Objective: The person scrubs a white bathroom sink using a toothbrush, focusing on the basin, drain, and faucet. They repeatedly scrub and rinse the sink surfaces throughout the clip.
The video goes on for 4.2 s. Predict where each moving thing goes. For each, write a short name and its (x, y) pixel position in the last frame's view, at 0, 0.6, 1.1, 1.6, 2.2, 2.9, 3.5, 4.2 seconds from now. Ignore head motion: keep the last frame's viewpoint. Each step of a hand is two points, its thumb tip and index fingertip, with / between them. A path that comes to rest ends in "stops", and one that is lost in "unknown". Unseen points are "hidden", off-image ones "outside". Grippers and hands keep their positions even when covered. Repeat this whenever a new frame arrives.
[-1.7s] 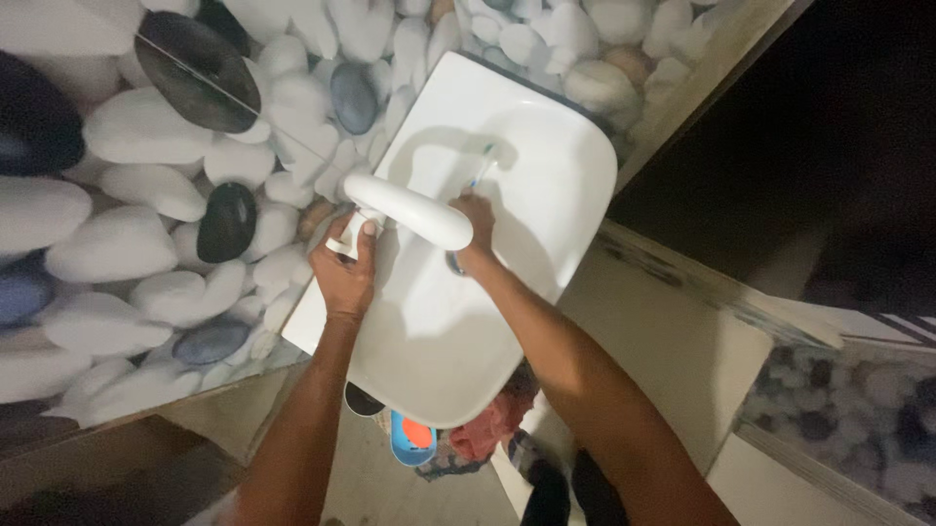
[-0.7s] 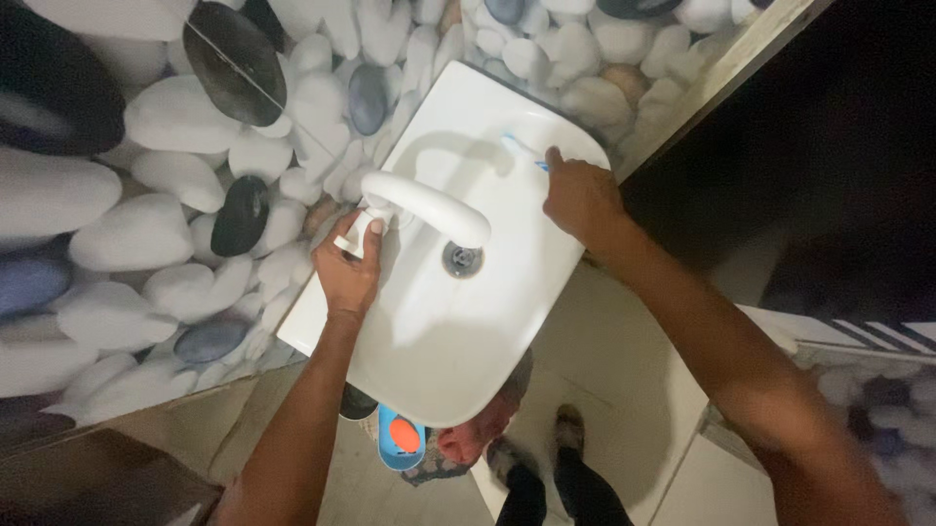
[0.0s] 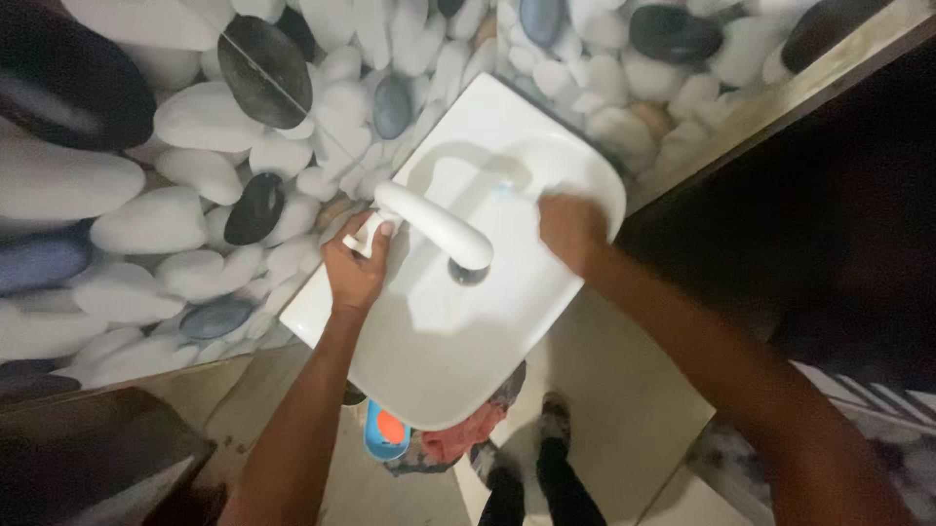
white and blue toothbrush: (529, 200) (549, 186) (533, 223) (503, 271) (475, 265) (505, 289) (605, 213) hidden
left hand: (390, 226)/(375, 217) (395, 221)/(381, 209) (398, 217)/(384, 208) (402, 218)/(390, 208) (405, 215)/(391, 206) (403, 209)/(389, 200) (400, 268)/(365, 249) (480, 380)/(467, 357)
right hand: (546, 234)/(552, 237) (560, 225)/(567, 228) (564, 237)/(561, 240) (533, 274)/(524, 278) (498, 271)/(501, 270) (533, 293)/(530, 291) (621, 227)/(624, 224) (515, 327)/(523, 325)

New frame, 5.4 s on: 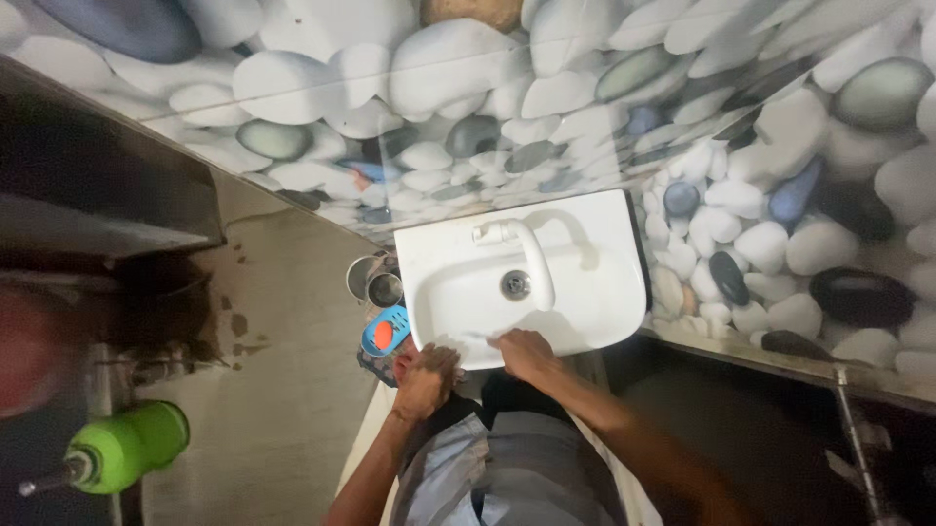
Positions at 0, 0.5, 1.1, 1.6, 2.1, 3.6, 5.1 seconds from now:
white and blue toothbrush: (484, 338) (523, 306) (520, 309) (536, 308) (562, 304) (517, 344) (522, 301)
left hand: (452, 375)/(455, 355) (489, 372)/(470, 341) (492, 370)/(471, 338) (493, 367)/(468, 337) (493, 369)/(470, 337) (492, 357)/(478, 330) (493, 361)/(479, 335)
right hand: (506, 348)/(494, 341) (541, 330)/(526, 314) (542, 324)/(524, 309) (563, 321)/(563, 322) (568, 311)/(572, 311) (545, 357)/(533, 349) (538, 311)/(540, 307)

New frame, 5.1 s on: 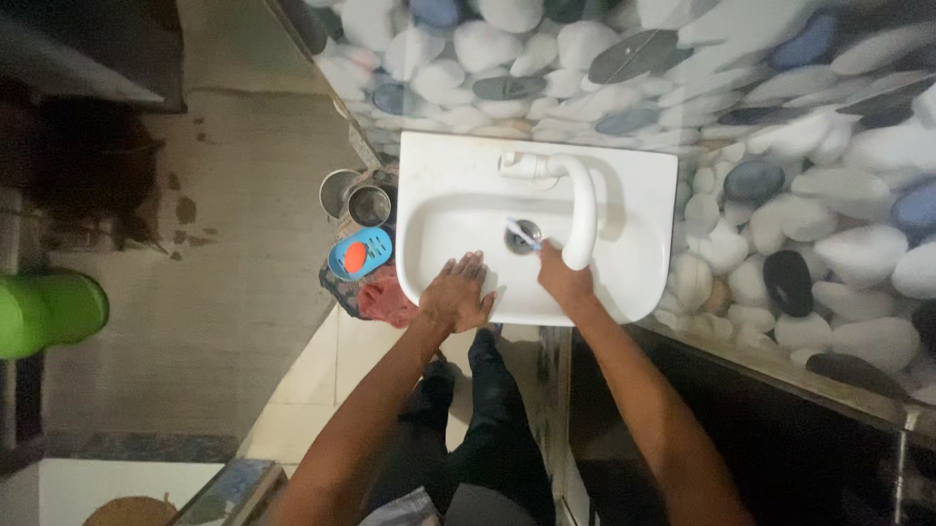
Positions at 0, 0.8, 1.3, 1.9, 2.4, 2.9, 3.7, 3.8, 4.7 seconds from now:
white and blue toothbrush: (529, 241) (513, 234) (545, 243) (558, 227) (563, 253) (562, 255) (602, 290) (610, 304) (483, 309)
left hand: (491, 294)/(479, 263) (491, 292)/(482, 263) (492, 293)/(483, 263) (491, 291)/(482, 262) (491, 292)/(483, 262) (489, 292)/(483, 263) (490, 316)/(485, 293) (476, 317)/(472, 295) (411, 318)/(421, 299)
right hand: (544, 257)/(547, 253) (530, 244)/(533, 242) (558, 254)/(566, 255) (584, 264)/(582, 258) (583, 280)/(584, 279) (580, 275)/(576, 272) (619, 313)/(603, 291) (632, 316)/(618, 305) (491, 326)/(492, 317)

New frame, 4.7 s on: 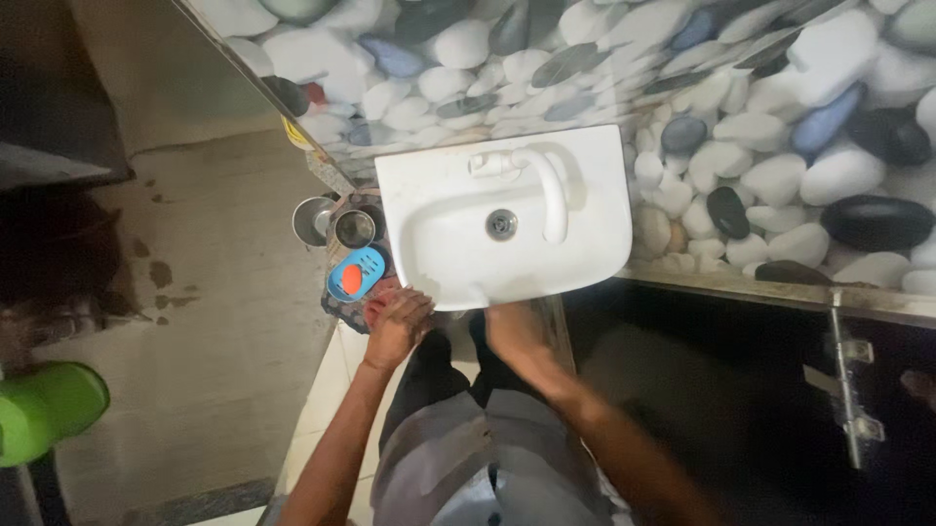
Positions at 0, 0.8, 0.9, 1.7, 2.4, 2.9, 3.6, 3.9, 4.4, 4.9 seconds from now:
white and blue toothbrush: (487, 300) (527, 283) (514, 293) (471, 304) (512, 290) (490, 306) (620, 265) (621, 262) (608, 274) (591, 288)
left hand: (426, 321)/(431, 302) (425, 321)/(426, 301) (425, 317)/(421, 296) (427, 315)/(421, 297) (437, 313)/(431, 298) (472, 322)/(480, 303) (492, 324)/(509, 297) (510, 322)/(521, 297) stops
right hand: (498, 312)/(496, 304) (520, 310)/(523, 312) (513, 305)/(520, 310) (478, 320)/(479, 312) (525, 312)/(528, 316) (503, 330)/(503, 320) (638, 292)/(630, 269) (630, 282)/(632, 277) (609, 302)/(616, 283) (612, 320)/(609, 285)

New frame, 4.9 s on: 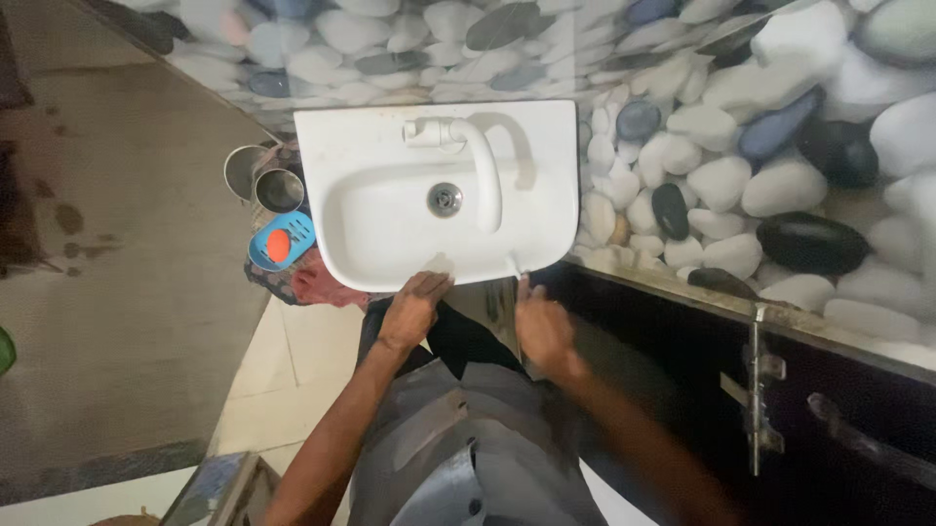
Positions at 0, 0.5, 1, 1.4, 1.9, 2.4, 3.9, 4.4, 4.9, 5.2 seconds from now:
white and blue toothbrush: (518, 270) (430, 284) (438, 283) (525, 248) (496, 253) (409, 277) (491, 254) (490, 257) (406, 266) (423, 261)
left hand: (429, 307)/(448, 278) (416, 304)/(423, 287) (401, 310)/(412, 286) (382, 310)/(400, 280) (381, 311)/(398, 282) (385, 313)/(399, 283) (394, 320)/(397, 277) (372, 323)/(372, 283) (353, 311)/(353, 280) (366, 320)/(368, 281)
right hand: (535, 304)/(536, 268) (451, 316)/(451, 295) (447, 298)/(451, 293) (535, 272)/(535, 271) (505, 269)/(507, 272) (428, 288)/(432, 293) (493, 271)/(498, 269) (493, 273)/(499, 274) (410, 280)/(415, 280) (427, 271)/(436, 281)

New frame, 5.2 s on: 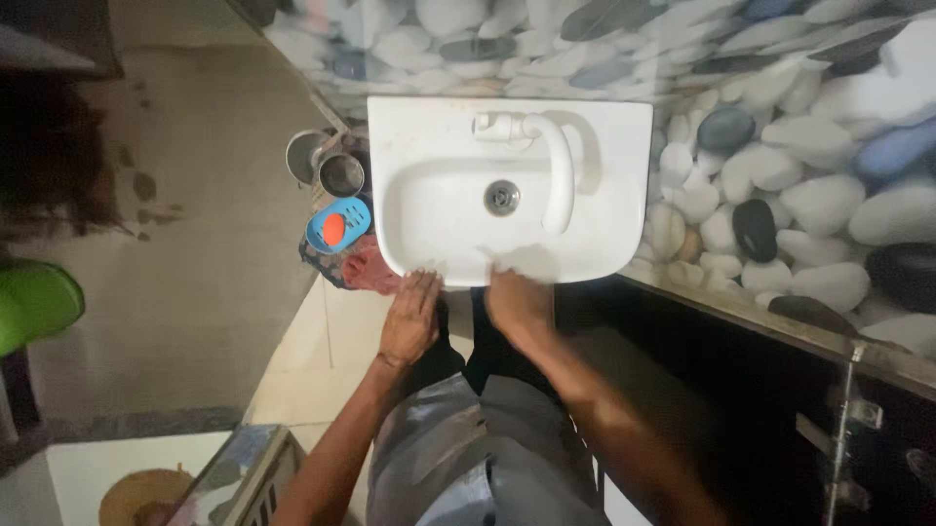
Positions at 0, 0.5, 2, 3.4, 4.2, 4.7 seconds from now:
white and blue toothbrush: (491, 262) (492, 259) (586, 244) (619, 237) (631, 224) (644, 217)
left hand: (429, 314)/(436, 277) (427, 318)/(438, 279) (453, 299)/(456, 274) (465, 298)/(464, 268) (518, 297)/(510, 264) (509, 296)/(503, 263)
right hand: (495, 272)/(502, 283) (504, 278)/(496, 274) (590, 257)/(591, 267) (622, 258)/(623, 260) (633, 238)/(642, 239) (646, 239)/(654, 237)

